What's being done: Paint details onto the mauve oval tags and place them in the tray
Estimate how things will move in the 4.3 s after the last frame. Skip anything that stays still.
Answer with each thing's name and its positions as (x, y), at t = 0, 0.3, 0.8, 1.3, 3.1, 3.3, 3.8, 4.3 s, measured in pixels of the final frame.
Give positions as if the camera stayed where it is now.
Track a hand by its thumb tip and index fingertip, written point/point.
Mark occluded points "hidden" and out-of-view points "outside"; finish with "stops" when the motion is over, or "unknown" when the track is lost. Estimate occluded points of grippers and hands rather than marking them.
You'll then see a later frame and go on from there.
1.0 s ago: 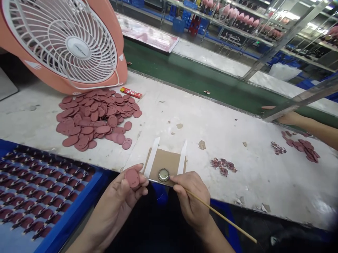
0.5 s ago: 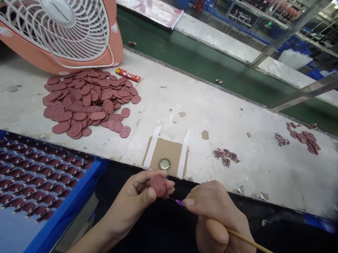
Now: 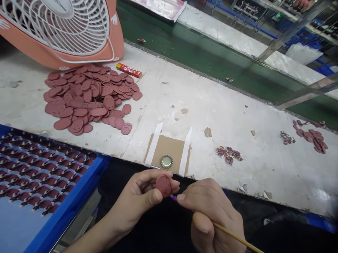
wooden stick applicator with purple tip: (218, 226) (217, 226) (238, 204) (218, 218) (304, 86) (249, 76) (202, 67) (275, 153)
mauve oval tag: (163, 186) (162, 185) (146, 174) (156, 181) hidden hidden hidden hidden
small maroon and white figurine: (141, 41) (141, 41) (141, 41) (141, 41) (141, 41) (141, 41) (212, 27) (233, 130)
left hand: (164, 192)/(169, 175) (162, 188)/(166, 173) (145, 176)/(151, 163) (158, 186)/(161, 171) unknown
right hand: (200, 221)/(182, 203) (206, 222)/(184, 200) (189, 177)/(177, 173) (193, 206)/(174, 194) (243, 61)/(224, 66) (206, 44)/(207, 49) (198, 50)/(200, 51) (244, 124)/(228, 126)

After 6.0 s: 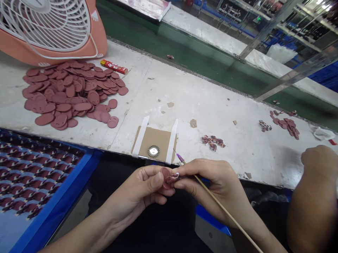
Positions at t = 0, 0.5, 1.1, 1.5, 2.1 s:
wooden stick applicator with purple tip: (220, 204) (218, 203) (211, 203) (210, 200) (202, 195)
mauve oval tag: (166, 178) (166, 177) (162, 176) (163, 174) (157, 171)
small maroon and white figurine: (174, 177) (172, 176) (168, 176) (167, 174) (162, 169)
left hand: (168, 174)/(175, 179) (168, 173)/(173, 180) (166, 175)/(166, 177) (164, 173)/(163, 174) (167, 174)/(160, 170)
right hand: (176, 183)/(172, 177) (176, 183)/(171, 179) (171, 179)/(166, 179) (169, 177)/(163, 179) (166, 176)/(162, 173)

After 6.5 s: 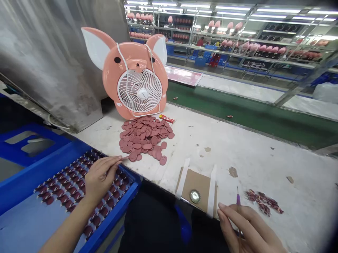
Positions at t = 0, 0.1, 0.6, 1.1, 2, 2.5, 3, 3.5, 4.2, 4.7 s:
wooden stick applicator with purple tip: (239, 225) (237, 227) (245, 250) (280, 240) (249, 246) (272, 244) (265, 243) (253, 241) (267, 238) (260, 239)
mauve oval tag: (125, 159) (126, 160) (205, 234) (191, 219) (195, 209) (188, 204) stops
left hand: (120, 164)/(123, 161) (123, 166)/(126, 162) (210, 239)/(209, 243) (192, 208)/(199, 217) (195, 205)/(202, 203) (188, 200)/(194, 199) (188, 199)/(194, 197) (189, 201)/(195, 198) (185, 198)/(191, 194) (188, 199)/(193, 196)
right hand: (225, 212)/(223, 210) (221, 211)/(218, 207) (207, 236)/(202, 232) (230, 214)/(216, 199) (231, 237)/(212, 223) (222, 214)/(210, 205) (230, 226)/(212, 215) (218, 222)/(204, 217) (216, 205)/(206, 202) (216, 218)/(203, 214)

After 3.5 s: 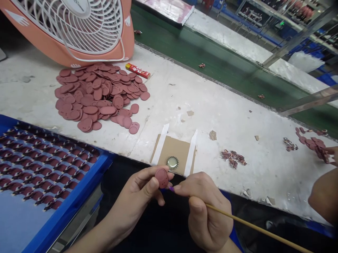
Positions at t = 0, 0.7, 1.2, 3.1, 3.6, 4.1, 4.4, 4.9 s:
wooden stick applicator with purple tip: (235, 219) (243, 202) (241, 211) (188, 54) (201, 54) (286, 175) outside (261, 249)
mauve oval tag: (161, 179) (159, 174) (161, 175) hidden hidden (173, 175) (192, 199) (192, 199)
small maroon and white figurine: (138, 32) (138, 32) (138, 32) (186, 41) (202, 44) (253, 150) (217, 195) (203, 196)
left hand: (161, 176)/(170, 170) (157, 171)/(165, 165) (160, 173)/(167, 167) unknown
right hand: (195, 200)/(177, 194) (192, 174)/(182, 172) (192, 193)/(177, 189) (182, 45)/(186, 42) (196, 42)/(198, 44) (245, 144)/(231, 134) (219, 207)/(222, 196) (208, 206)/(209, 199)

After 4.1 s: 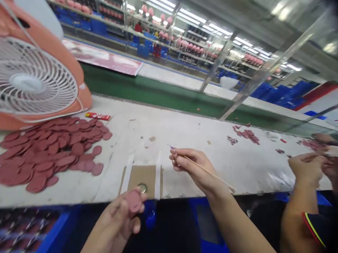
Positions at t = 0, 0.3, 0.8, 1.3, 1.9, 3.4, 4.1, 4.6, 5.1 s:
wooden stick applicator with purple tip: (202, 169) (202, 225) (194, 230) (192, 231) (186, 233) (165, 228) (164, 232) (163, 232) (163, 235)
mauve oval tag: (134, 202) (148, 215) (152, 217) (154, 216) (153, 217) (134, 225) stops
small maroon and white figurine: (175, 160) (165, 204) (159, 211) (158, 213) (155, 216) (139, 234) (138, 236) (138, 235) (138, 238)
left hand: (129, 195)/(137, 191) (146, 207)/(155, 219) (150, 208)/(160, 211) (152, 207)/(161, 213) (155, 212)/(157, 214) (136, 230)/(139, 211) stops
right hand: (176, 157)/(171, 152) (167, 212)/(165, 202) (163, 217)/(160, 209) (162, 215)/(158, 209) (161, 216)/(156, 215) (153, 221)/(142, 212) (158, 225)/(140, 219) (155, 227)/(141, 220) (155, 230)/(141, 223)

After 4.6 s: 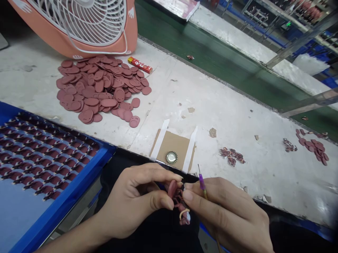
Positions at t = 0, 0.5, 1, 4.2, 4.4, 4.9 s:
wooden stick applicator with purple tip: (211, 219) (210, 221) (209, 221) hidden (215, 197) (216, 200)
mauve oval tag: (172, 189) (172, 190) (171, 189) outside outside hidden
mauve oval tag: hidden hidden hidden (88, 117) (168, 166) (182, 200)
small maroon and white figurine: (182, 208) (181, 210) (180, 209) outside outside hidden
left hand: (181, 201)/(184, 181) (180, 202)/(184, 184) (177, 200)/(181, 184) (96, 117)/(93, 116) (165, 161)/(158, 158) (171, 219)/(179, 194)

